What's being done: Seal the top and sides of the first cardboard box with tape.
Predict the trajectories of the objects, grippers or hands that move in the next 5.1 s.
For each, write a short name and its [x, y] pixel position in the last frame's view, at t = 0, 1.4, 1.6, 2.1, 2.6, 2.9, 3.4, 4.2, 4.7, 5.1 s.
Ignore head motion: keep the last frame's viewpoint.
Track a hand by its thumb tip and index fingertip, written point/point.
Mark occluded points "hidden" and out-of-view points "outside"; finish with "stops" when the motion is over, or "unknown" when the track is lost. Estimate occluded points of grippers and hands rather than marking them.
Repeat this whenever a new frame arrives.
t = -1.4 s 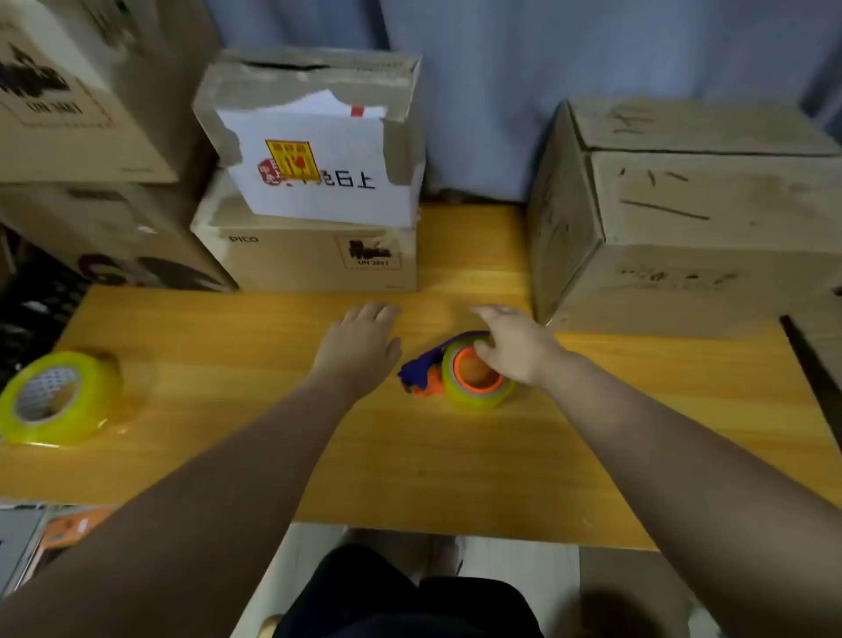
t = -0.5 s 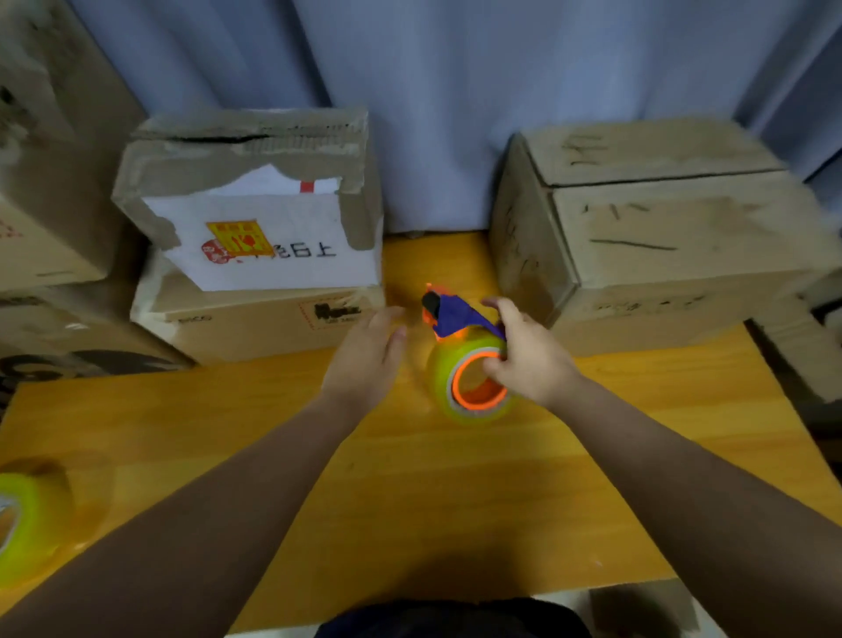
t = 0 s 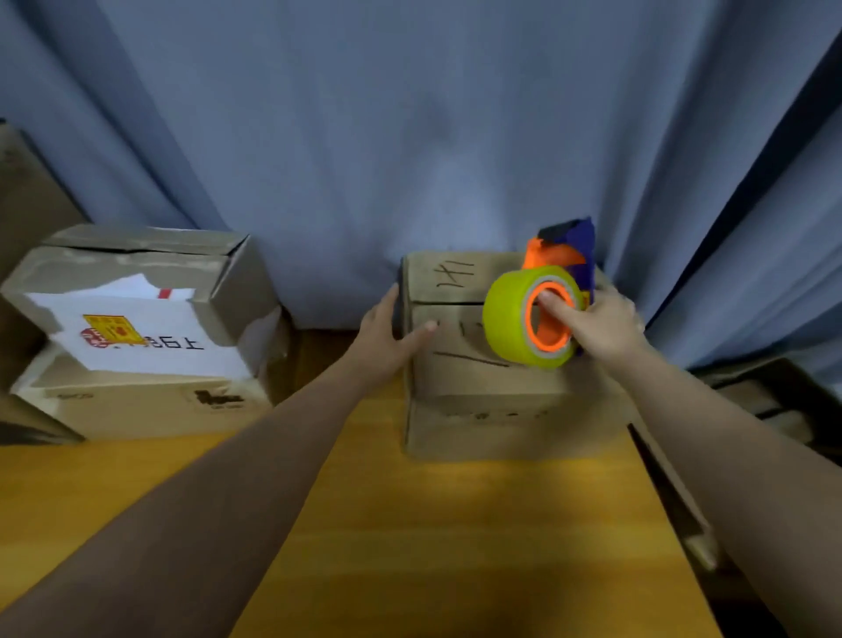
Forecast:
blue and orange tape dispenser with tape roll: [542, 300] [411, 344] [415, 341] [415, 344] [416, 339] [417, 339] [409, 339] [418, 330] [420, 311] [427, 331]
brown cardboard box with black handwriting: [513, 358] [411, 419] stops
left hand: [435, 321]/[392, 282] [332, 340]/[335, 337] [351, 252]/[381, 309] [383, 314]/[387, 315] [368, 288]/[383, 308] [386, 325]/[391, 324] [362, 337]/[364, 337] [357, 263]/[360, 278] [293, 259]/[293, 267] [207, 288]/[214, 296]
right hand: [534, 290]/[549, 300] [424, 354]/[438, 314] [422, 350]/[445, 316] [418, 352]/[440, 314] [414, 351]/[429, 299] [412, 350]/[430, 299] [407, 357]/[426, 308] [427, 350]/[428, 267] [421, 328]/[404, 230] [416, 338]/[398, 266]

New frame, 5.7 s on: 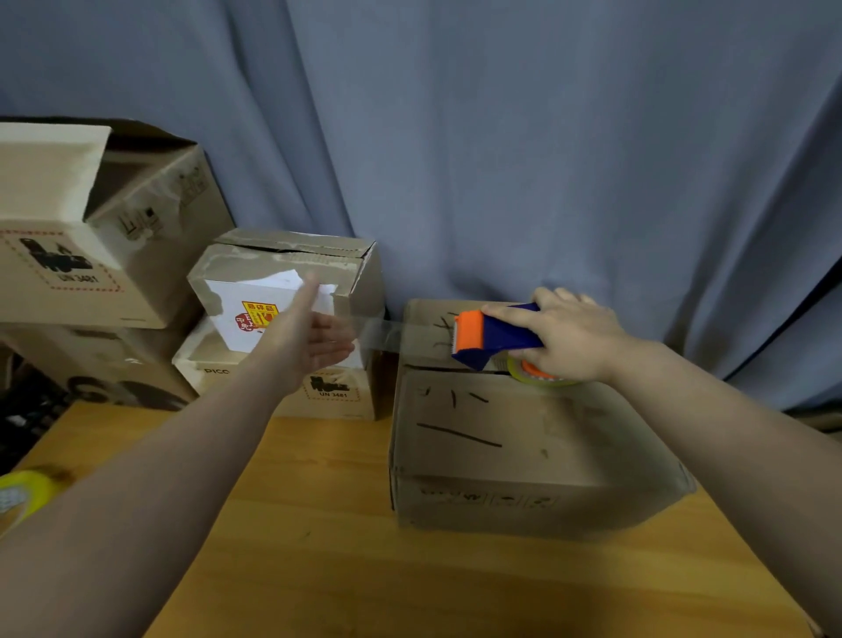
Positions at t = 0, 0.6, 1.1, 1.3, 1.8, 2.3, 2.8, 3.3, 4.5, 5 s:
blue and orange tape dispenser with tape roll: [516, 342] [522, 350] [527, 351] [525, 351] [539, 346] [539, 340] [537, 344] [539, 355] [597, 367] [639, 356]
left hand: [326, 286]/[347, 327] [365, 348]/[368, 360] [387, 362]/[373, 382] [398, 367]/[389, 386] [436, 342]/[396, 339] [474, 481]/[440, 353] [474, 479]/[448, 350] [495, 430]/[442, 350] [521, 407]/[466, 348] [558, 417]/[505, 352]
right hand: [501, 343]/[478, 293] [501, 360]/[488, 306] [511, 354]/[495, 308] [510, 354]/[494, 308] [498, 307]/[499, 310] [489, 329]/[472, 285] [493, 328]/[464, 306] [486, 338]/[471, 335] [563, 368]/[535, 332] [605, 368]/[569, 323]

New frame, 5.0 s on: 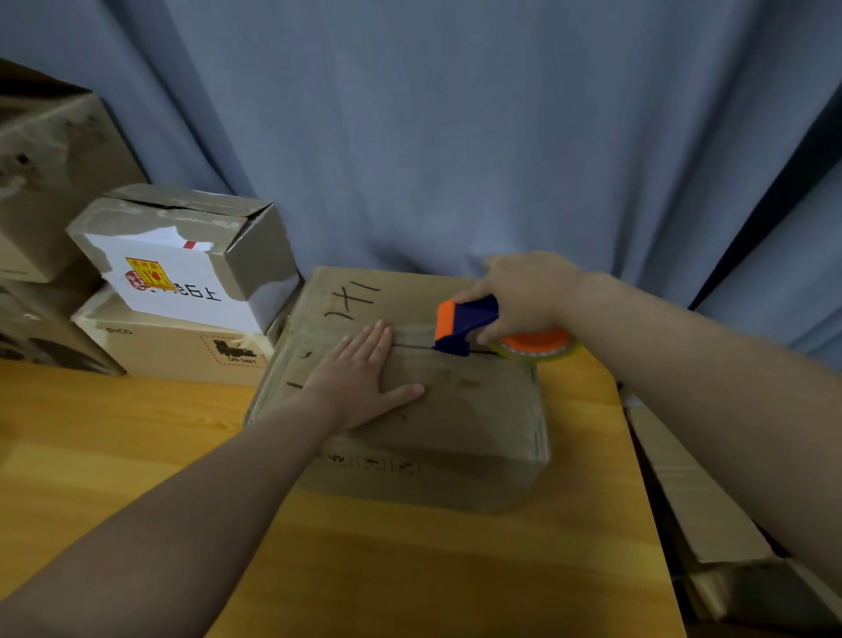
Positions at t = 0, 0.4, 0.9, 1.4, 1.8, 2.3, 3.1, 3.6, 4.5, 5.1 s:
blue and orange tape dispenser with tape roll: [503, 328] [538, 331] [533, 326] [534, 337] [534, 336] [560, 356] [612, 373] [620, 398] [619, 441] [628, 477]
brown cardboard box with black handwriting: [408, 388] [408, 384] [403, 376] [410, 369] [406, 373] [405, 371] [405, 346] [405, 349] [405, 365] [423, 369]
left hand: [423, 386]/[391, 322] [470, 440]/[436, 333] [462, 456]/[445, 331] [449, 447]/[450, 330] [470, 390]/[440, 323] [492, 379]/[449, 317] [516, 395]/[473, 312] [517, 387]/[516, 327] [508, 388]/[504, 341] [508, 388]/[500, 338]
right hand: [465, 338]/[442, 293] [492, 303]/[488, 272] [478, 314]/[462, 281] [478, 317]/[467, 303] [495, 344]/[474, 301] [530, 352]/[500, 305] [579, 369]/[549, 316] [590, 393]/[580, 325] [594, 436]/[588, 364] [609, 489]/[617, 417]

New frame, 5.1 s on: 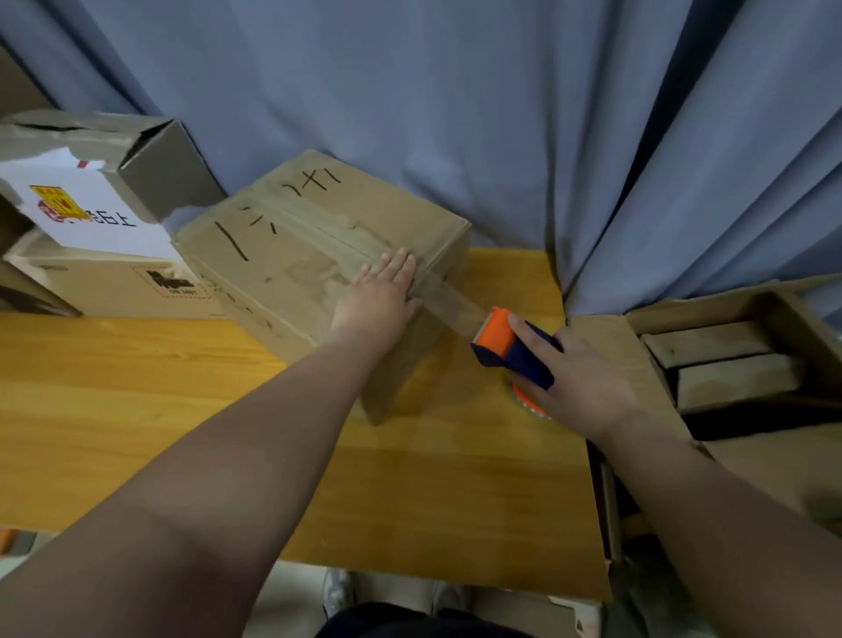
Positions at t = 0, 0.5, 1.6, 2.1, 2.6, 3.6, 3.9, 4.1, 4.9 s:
blue and orange tape dispenser with tape roll: [524, 362] [503, 377] [443, 416] stops
brown cardboard box with black handwriting: [329, 274] [334, 273] [310, 293] [287, 278] [290, 281] [290, 275] [305, 278] [298, 279] [314, 273]
left hand: [418, 289]/[410, 241] [418, 290]/[411, 243] [338, 355]/[354, 311] [306, 333]/[336, 292] [300, 350]/[329, 287] [332, 360]/[336, 352] [340, 379]/[332, 381] [315, 327]/[298, 286] [273, 312]/[268, 262]
right hand: [509, 374]/[516, 307] [477, 350]/[469, 308] [455, 387]/[461, 385] [301, 331]/[311, 351] [315, 355]/[322, 365] [345, 295]/[341, 269] [347, 302]/[346, 274] [341, 297]/[343, 278] [397, 294]/[413, 261]

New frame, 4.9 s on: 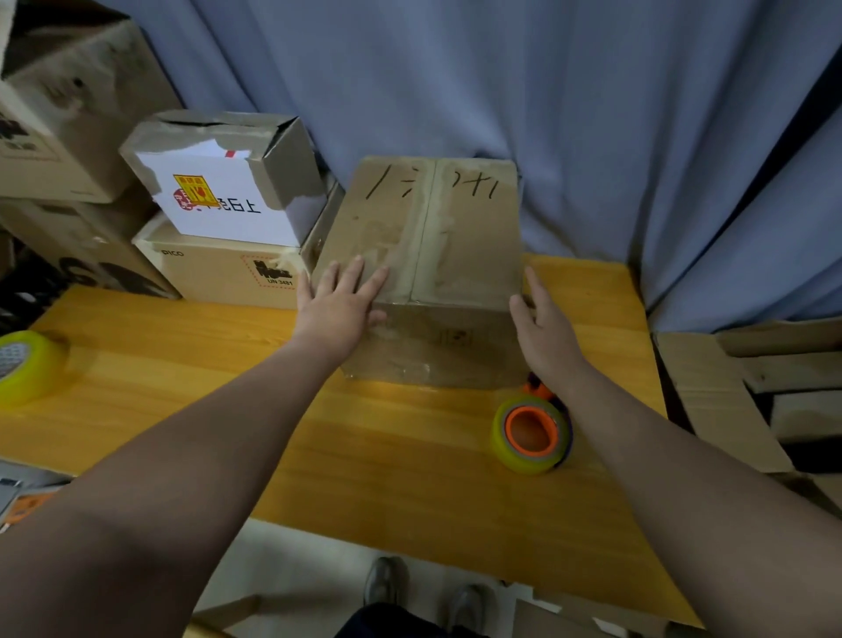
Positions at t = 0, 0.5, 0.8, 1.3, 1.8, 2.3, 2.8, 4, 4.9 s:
blue and orange tape dispenser with tape roll: [533, 424] [518, 426] [551, 416] [470, 300] [376, 333] [396, 310] [385, 293] [378, 303] [377, 303]
left hand: [387, 305]/[384, 257] [406, 329]/[384, 272] [400, 325]/[386, 272] [422, 223]/[425, 294] [307, 265]/[308, 284] [231, 278]/[223, 295] [266, 280]/[247, 302] [317, 316]/[299, 337] [314, 331]/[320, 262]
right hand: [514, 295]/[525, 264] [531, 440]/[558, 414] [557, 432]/[584, 407] [497, 313]/[479, 238] [388, 340]/[361, 247] [394, 314]/[338, 232] [375, 268]/[318, 235] [372, 277]/[324, 254] [371, 282]/[323, 256]

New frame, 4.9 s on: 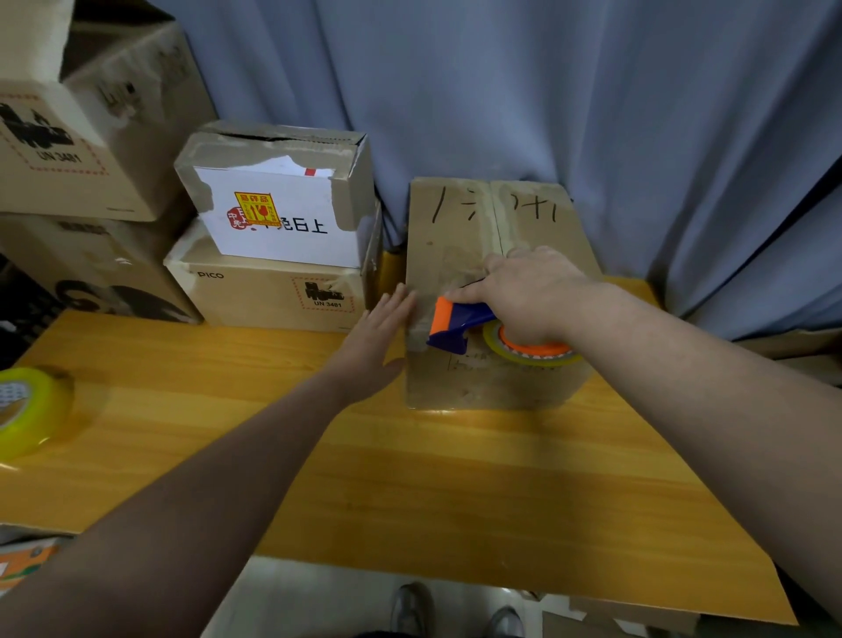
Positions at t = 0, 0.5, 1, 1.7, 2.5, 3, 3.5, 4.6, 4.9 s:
blue and orange tape dispenser with tape roll: [497, 330] [497, 330] [499, 329] [534, 320] [578, 333] [687, 315] [659, 338] [724, 351] [746, 375]
brown cardboard box with black handwriting: [497, 292] [497, 292] [497, 292] [503, 292] [505, 293] [509, 298] [506, 298] [491, 305] [488, 306]
left hand: [404, 359]/[414, 287] [423, 350]/[429, 289] [420, 344]/[426, 327] [416, 347]/[426, 311] [482, 358]/[481, 300] [484, 360]/[484, 297] [567, 375]/[553, 305] [513, 377]/[519, 313] [546, 390]/[557, 322]
right hand: [496, 310]/[436, 283] [492, 307]/[434, 281] [493, 308]/[433, 278] [523, 315]/[462, 285] [570, 318]/[509, 303] [663, 305]/[599, 272] [647, 325]/[589, 294] [703, 345]/[633, 310] [727, 368]/[660, 328]

